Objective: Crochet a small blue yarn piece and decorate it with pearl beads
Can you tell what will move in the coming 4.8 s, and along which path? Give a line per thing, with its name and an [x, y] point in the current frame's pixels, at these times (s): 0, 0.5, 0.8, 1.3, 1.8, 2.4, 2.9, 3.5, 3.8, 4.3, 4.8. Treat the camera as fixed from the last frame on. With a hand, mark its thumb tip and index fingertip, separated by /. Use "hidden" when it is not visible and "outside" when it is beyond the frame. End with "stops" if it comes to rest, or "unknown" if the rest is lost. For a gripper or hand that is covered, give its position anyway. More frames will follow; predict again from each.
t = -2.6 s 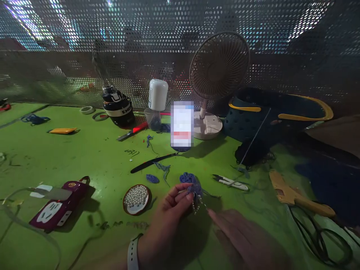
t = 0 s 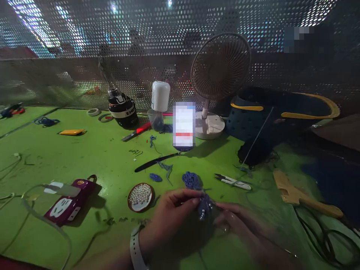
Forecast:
blue crochet piece with pearl beads: [205, 206] [204, 209] [203, 212] [200, 221] [194, 228] [201, 216] [200, 210] [201, 208] [204, 208] [198, 212] [202, 211]
green-handled crochet hook: [245, 224] [230, 210] [233, 211] [235, 216] [241, 226] [237, 220] [231, 235] [231, 236] [234, 238] [233, 251] [237, 234]
left hand: [201, 200]/[202, 193] [201, 202]/[199, 191] [200, 205]/[200, 194] [197, 212]/[202, 204] [194, 219]/[203, 215] [204, 223]/[207, 209] [201, 209]/[200, 195] [203, 210]/[199, 187] [199, 204]/[200, 191] [199, 202]/[195, 202] [196, 196]/[203, 187]
right hand: [222, 213]/[212, 206] [228, 200]/[216, 203] [229, 201]/[217, 204] [230, 208]/[218, 212] [226, 216]/[220, 224] [229, 211]/[218, 214] [219, 235]/[207, 221] [215, 233]/[206, 219] [219, 233]/[209, 219] [214, 239]/[202, 239] [220, 229]/[209, 220]

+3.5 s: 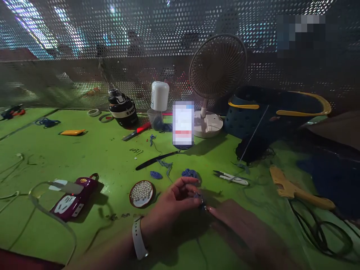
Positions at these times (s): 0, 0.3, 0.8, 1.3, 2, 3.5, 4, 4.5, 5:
green-handled crochet hook: [228, 227] [231, 228] [230, 241] [234, 224] [238, 217] [221, 225] [228, 213] [233, 202] [237, 204]
left hand: [202, 204]/[198, 183] [198, 198]/[199, 186] [198, 196]/[194, 196] [195, 190]/[201, 183] [203, 204]/[199, 197] [204, 201]/[199, 183] [203, 200]/[201, 182] [201, 201]/[200, 183] [200, 201]/[201, 186]
right hand: [213, 225]/[205, 212] [217, 225]/[207, 211] [213, 230]/[200, 230] [217, 221]/[207, 213] [216, 210]/[211, 204] [220, 218]/[205, 207] [216, 210]/[212, 205] [226, 201]/[215, 194] [225, 201]/[215, 198]

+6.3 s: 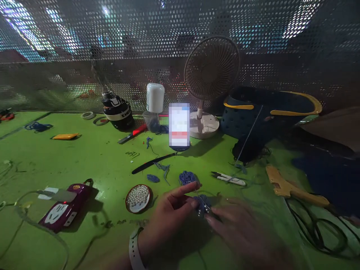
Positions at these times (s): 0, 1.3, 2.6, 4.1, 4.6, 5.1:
blue crochet piece with pearl beads: [202, 205] [199, 198] [197, 212] [200, 208] [200, 210] [200, 215]
green-handled crochet hook: [225, 224] [225, 227] [216, 226] [231, 209] [234, 211] [241, 213]
left hand: [199, 202]/[198, 185] [194, 200]/[195, 181] [198, 207]/[201, 193] [199, 204]/[199, 185] [199, 206]/[200, 188] [198, 209]/[201, 190]
right hand: [221, 221]/[204, 219] [222, 224]/[209, 214] [219, 227]/[203, 220] [220, 203]/[216, 203] [222, 207]/[218, 205] [226, 211]/[225, 211]

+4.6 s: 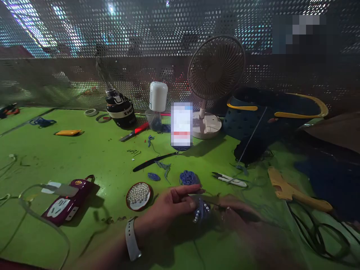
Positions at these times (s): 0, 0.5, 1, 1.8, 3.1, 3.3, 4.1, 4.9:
blue crochet piece with pearl beads: [201, 210] [200, 214] [206, 213] [202, 200] [207, 208] [207, 209] [204, 206] [205, 203]
green-handled crochet hook: [235, 212] [242, 215] [239, 206] [235, 214] [236, 229] [237, 235] [235, 223] [232, 225]
left hand: [199, 206]/[201, 188] [198, 209]/[202, 190] [202, 214]/[202, 184] [197, 203]/[196, 181] [204, 214]/[203, 199] [203, 210]/[200, 193] [202, 205]/[198, 190] [200, 205]/[200, 195]
right hand: [223, 207]/[219, 205] [226, 211]/[225, 212] [227, 202]/[222, 203] [228, 220]/[217, 209] [215, 215]/[210, 214] [217, 219]/[212, 218] [214, 218]/[214, 214] [209, 210]/[209, 219]

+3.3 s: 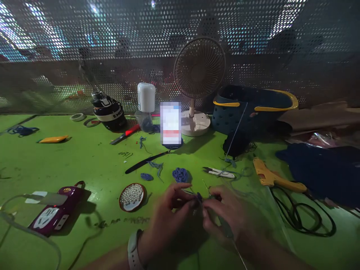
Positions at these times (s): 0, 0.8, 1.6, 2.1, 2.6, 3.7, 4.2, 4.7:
green-handled crochet hook: [224, 221] [222, 211] [220, 213] [231, 215] [242, 205] [218, 178] stops
left hand: [194, 202]/[190, 187] [193, 198]/[189, 185] [191, 198]/[190, 189] [193, 197]/[190, 189] [191, 194]/[188, 191] [185, 196]/[190, 198] [184, 197]/[186, 196] [186, 196]/[190, 200]
right hand: [207, 209]/[203, 209] [205, 209]/[204, 205] [200, 202]/[200, 211] [205, 203]/[203, 207] [222, 201]/[222, 210] [201, 201]/[203, 205] [203, 190]/[201, 188] [196, 196]/[188, 189]

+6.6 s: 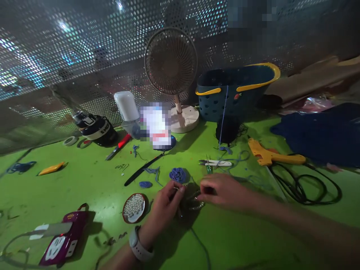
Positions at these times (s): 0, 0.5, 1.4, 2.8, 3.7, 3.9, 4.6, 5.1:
blue crochet piece with pearl beads: [191, 201] [197, 201] [198, 199] [200, 203] [192, 204] [192, 207] [191, 218] [190, 220]
left hand: [186, 188]/[184, 194] [196, 209]/[196, 209] [190, 197]/[192, 194] [194, 211]/[195, 209] [184, 198]/[190, 192] [185, 199]/[189, 194] [188, 205]/[194, 202] [187, 208]/[191, 208]
right hand: [196, 199]/[205, 198] [188, 195]/[194, 197] [192, 198]/[192, 197] [202, 212]/[182, 191] [197, 201]/[184, 185] [198, 202]/[186, 197] [198, 207]/[197, 204] [197, 203]/[193, 196]

